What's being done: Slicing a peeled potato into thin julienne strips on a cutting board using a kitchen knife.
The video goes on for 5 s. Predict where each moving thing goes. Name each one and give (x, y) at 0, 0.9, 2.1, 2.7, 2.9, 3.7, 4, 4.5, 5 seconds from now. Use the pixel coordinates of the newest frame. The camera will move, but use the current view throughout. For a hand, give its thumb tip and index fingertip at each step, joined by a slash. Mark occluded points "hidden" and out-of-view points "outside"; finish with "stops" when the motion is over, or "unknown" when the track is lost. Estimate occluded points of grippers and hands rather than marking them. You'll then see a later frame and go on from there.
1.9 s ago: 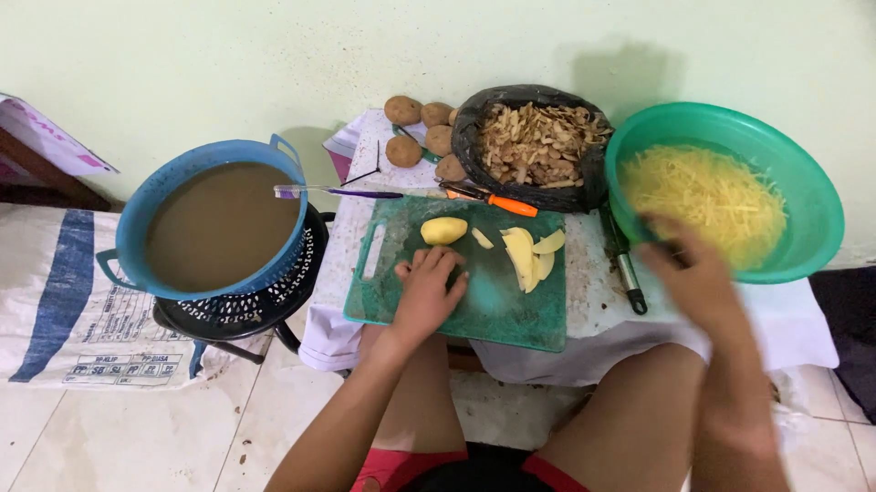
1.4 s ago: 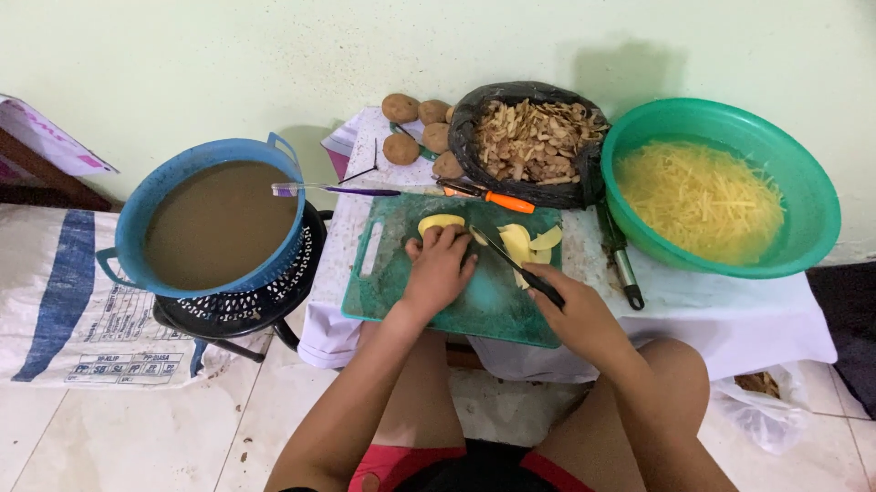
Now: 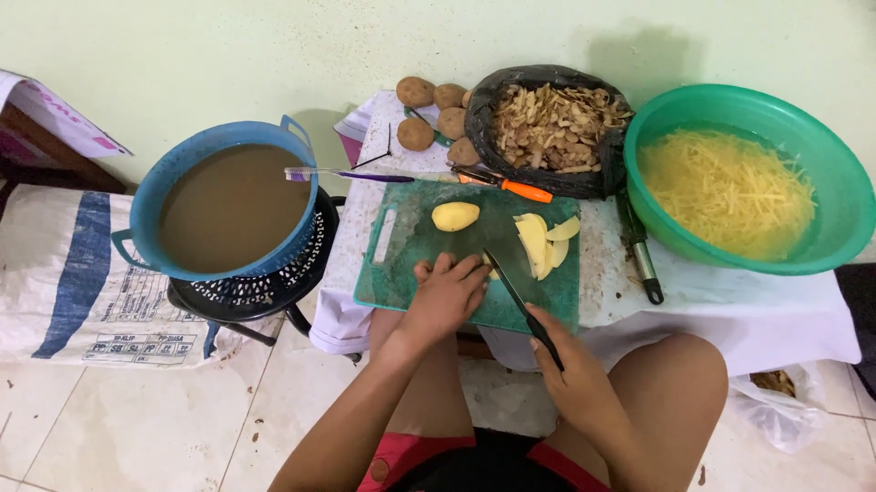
black-handled kitchen knife: (523, 309) (536, 327) (529, 321) (527, 314) (516, 299) (531, 312) (527, 311) (533, 321) (525, 311)
right hand: (533, 348)/(529, 310) (550, 373)/(545, 335) (541, 366)/(537, 328) (537, 354)/(533, 319) (526, 333)/(522, 300) (537, 348)/(533, 312) (535, 350)/(530, 316) (545, 360)/(538, 324) (537, 351)/(531, 315)

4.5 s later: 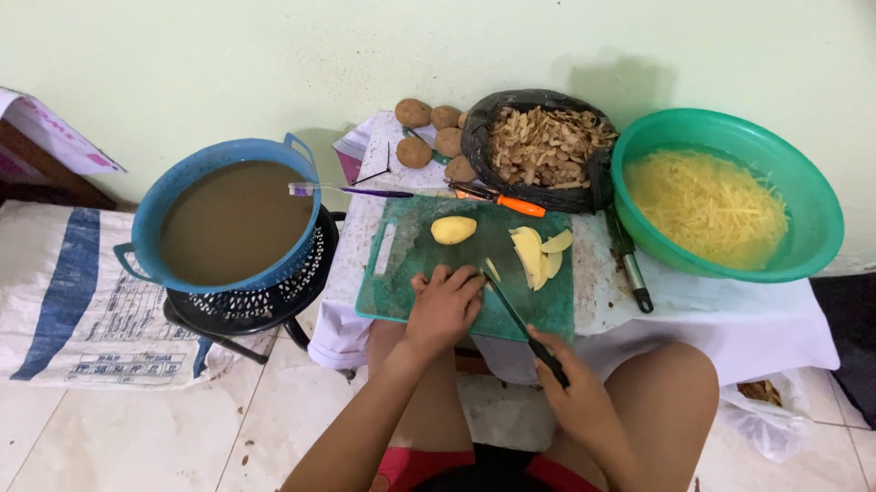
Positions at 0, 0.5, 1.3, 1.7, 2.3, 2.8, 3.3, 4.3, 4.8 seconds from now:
black-handled kitchen knife: (526, 331) (519, 321) (521, 318) (515, 323) (517, 317) (504, 310) (530, 307) (574, 292) (698, 226)
small narrow potato slice: (490, 273) (493, 269) (496, 272) (493, 271) (495, 271) (494, 270) (492, 271) (545, 237) hidden
right hand: (538, 368)/(530, 333) (530, 360)/(524, 325) (530, 356)/(525, 320) (525, 361)/(518, 326) (524, 351)/(520, 316) (512, 346)/(510, 312) (542, 342)/(541, 310) (596, 323)/(590, 296) (705, 228)/(700, 226)

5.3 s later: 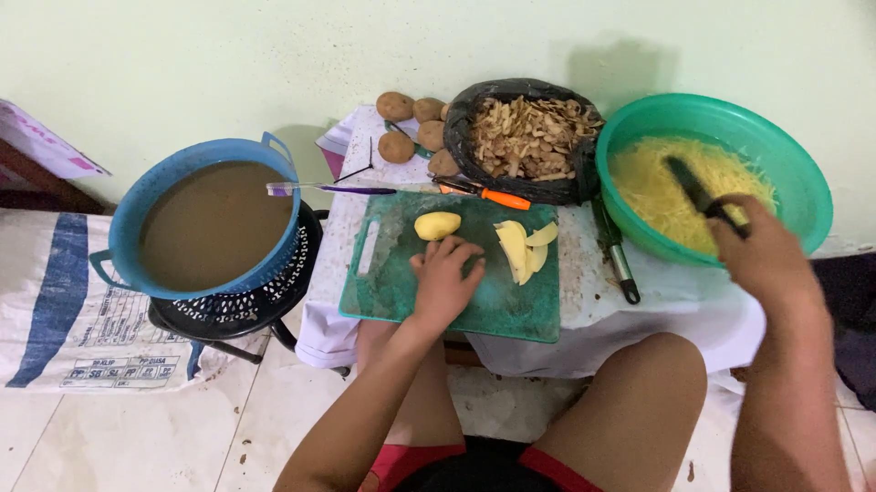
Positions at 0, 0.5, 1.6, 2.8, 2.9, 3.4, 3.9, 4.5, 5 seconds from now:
black-handled kitchen knife: (705, 201) (609, 234) (564, 288) (524, 333) (537, 320) (551, 315) (524, 328) (497, 309) (493, 308)
thin potato slice: hidden (509, 240) (500, 225) (475, 282) stops
left hand: (482, 266)/(480, 254) (518, 261)/(499, 229) (488, 232)/(490, 230) (462, 270)/(458, 267) (463, 270)/(459, 267) (466, 260)/(461, 258) (463, 254)/(459, 246) (466, 286)/(469, 273) (467, 286)/(471, 271)
right hand: (717, 229)/(724, 206) (629, 262)/(624, 236) (586, 313)/(577, 291) (549, 362)/(536, 336) (557, 351)/(551, 322) (567, 349)/(563, 315) (542, 363)/(537, 327) (505, 347)/(506, 310) (500, 347)/(499, 309)

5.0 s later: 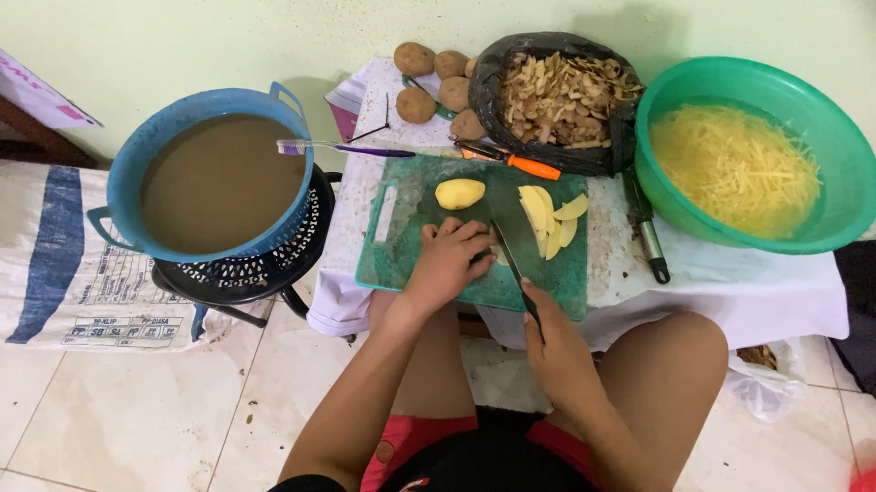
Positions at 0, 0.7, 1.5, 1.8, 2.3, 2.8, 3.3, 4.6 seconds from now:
black-handled kitchen knife: (520, 283) (532, 294) (520, 278) (535, 306) (524, 281) (530, 298) (534, 289) (529, 286)
right hand: (526, 323)/(527, 285) (540, 336)/(539, 295) (527, 317)/(524, 279) (547, 354)/(545, 312) (534, 322)/(529, 283) (536, 338)/(534, 301) (541, 327)/(540, 290) (536, 322)/(534, 287)

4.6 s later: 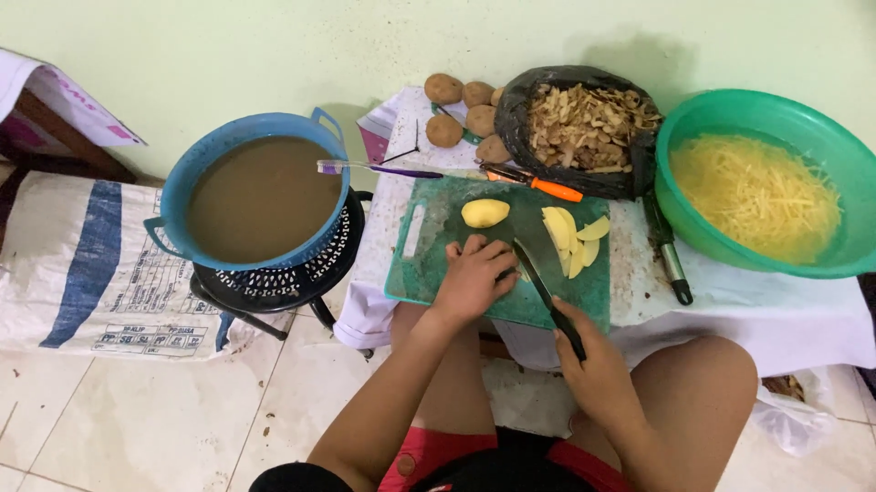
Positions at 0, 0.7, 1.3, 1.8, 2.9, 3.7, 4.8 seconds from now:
black-handled kitchen knife: (550, 303) (543, 301) (546, 308) (545, 311) (561, 316) (568, 320) (739, 199)
thin potato slice: (521, 267) (522, 262) (525, 258) (525, 257) (525, 259) (525, 260) (691, 169)
left hand: (514, 275)/(513, 265) (514, 273)/(513, 263) (513, 274)/(514, 266) (512, 273)/(514, 266) (515, 277)/(519, 266) (513, 280)/(518, 256) (498, 263)/(497, 237)
right hand: (557, 340)/(555, 304) (547, 337)/(547, 302) (552, 345)/(551, 310) (551, 351)/(551, 313) (576, 341)/(570, 312) (590, 340)/(576, 316) (756, 210)/(748, 200)

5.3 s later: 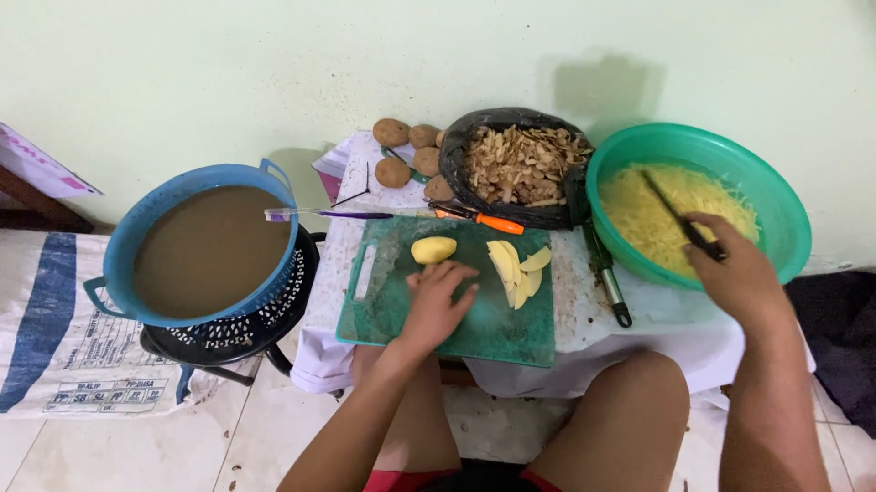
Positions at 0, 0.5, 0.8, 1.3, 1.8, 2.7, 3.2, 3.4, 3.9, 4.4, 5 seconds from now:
black-handled kitchen knife: (683, 223) (584, 272) (575, 287) (521, 325) (502, 323) (511, 346) (504, 333) (499, 324) (512, 345) (497, 324) (506, 334)
thin potato slice: hidden (499, 250) (489, 257) (478, 297) stops
left hand: (475, 292)/(477, 275) (496, 265)/(491, 239) (495, 263)/(486, 259) (480, 319)/(473, 309) (475, 323)/(475, 299) (476, 318)/(476, 295) stops
right hand: (693, 255)/(690, 220) (590, 300)/(589, 268) (586, 321)/(584, 290) (528, 363)/(527, 325) (508, 360)/(508, 323) (519, 382)/(515, 349) (513, 370)/(508, 335) (506, 358)/(500, 326) (520, 380)/(516, 346) (505, 361)/(502, 332) (515, 372)/(511, 340)

